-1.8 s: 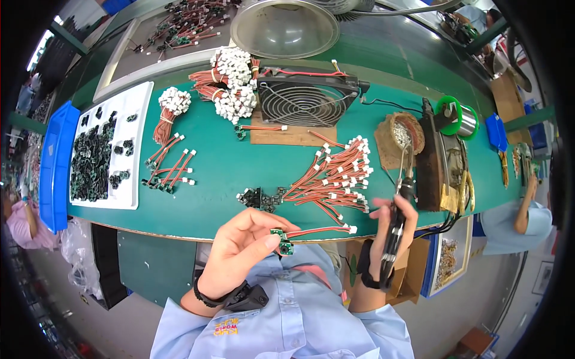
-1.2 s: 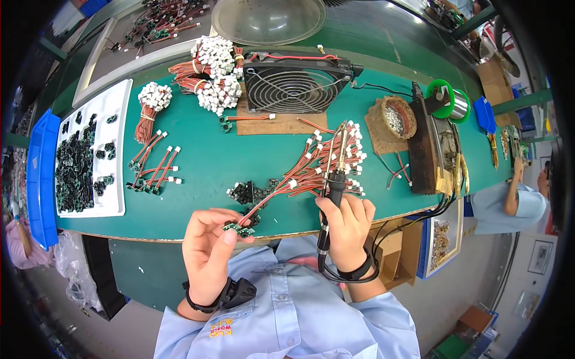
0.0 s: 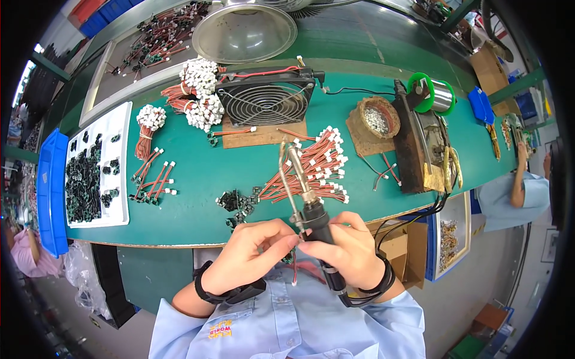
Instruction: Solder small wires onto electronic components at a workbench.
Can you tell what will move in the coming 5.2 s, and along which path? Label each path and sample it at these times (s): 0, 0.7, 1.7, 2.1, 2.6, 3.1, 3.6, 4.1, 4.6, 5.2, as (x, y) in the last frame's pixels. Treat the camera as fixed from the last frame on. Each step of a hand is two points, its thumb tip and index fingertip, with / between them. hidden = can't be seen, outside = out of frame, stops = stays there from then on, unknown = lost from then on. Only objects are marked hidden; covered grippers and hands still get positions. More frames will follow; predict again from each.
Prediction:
black soldering iron with solder feed tube: (315, 218) (320, 200) (306, 208) (305, 209) (306, 208) (306, 206) (305, 206) (318, 202) (343, 244) (319, 265)
small green circuit board with red lead: (287, 255) (272, 236) (271, 237) (270, 237) (271, 237) (273, 238) (275, 238) (275, 242) (253, 213) (249, 214)
red and black wire with white connector: (295, 267) (287, 244) (288, 256) (290, 257) (291, 254) (293, 254) (292, 254) (305, 249) (286, 201) (279, 200)
left hand: (290, 244)/(291, 241) (263, 232)/(273, 214) (256, 233)/(271, 224) (255, 234)/(270, 224) (258, 233)/(269, 221) (257, 235)/(269, 221) (259, 237)/(269, 224) (266, 244)/(268, 236) (256, 217)/(250, 216) (254, 217)/(247, 217)
right hand: (316, 246)/(312, 242) (294, 248)/(314, 220) (280, 258)/(297, 233) (280, 259)/(297, 232) (280, 257)/(300, 230) (283, 256)/(300, 228) (285, 256)/(302, 227) (294, 256)/(311, 226) (328, 286)/(355, 252) (317, 291)/(322, 274)

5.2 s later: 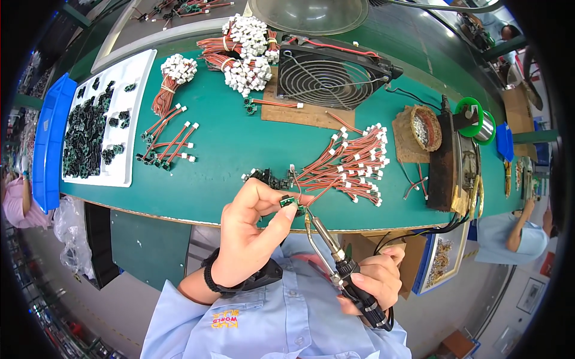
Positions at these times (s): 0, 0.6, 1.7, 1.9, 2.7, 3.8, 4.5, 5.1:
black soldering iron with solder feed tube: (344, 267) (347, 268) (348, 272) (348, 273) (416, 191) (386, 202) (380, 179) (381, 184)
small green circuit board with red lead: (292, 205) (293, 207) (294, 211) (294, 211) (287, 230) (157, 169) stops
red and black wire with white connector: (323, 193) (324, 194) (327, 196) (327, 197) (344, 229) hidden hidden hidden
left hand: (290, 206)/(281, 205) (291, 209)/(283, 207) (295, 213)/(284, 211) (294, 214)/(282, 212) (284, 222)/(275, 221) (172, 202)/(166, 187) (282, 273)/(296, 277) (262, 219)/(262, 208)
right hand: (335, 293)/(348, 278) (336, 292)/(351, 275) (336, 303)/(355, 279) (337, 300)/(353, 283) (407, 192)/(425, 177) (359, 217)/(370, 210) (358, 197)/(363, 188) (360, 206)/(367, 198)

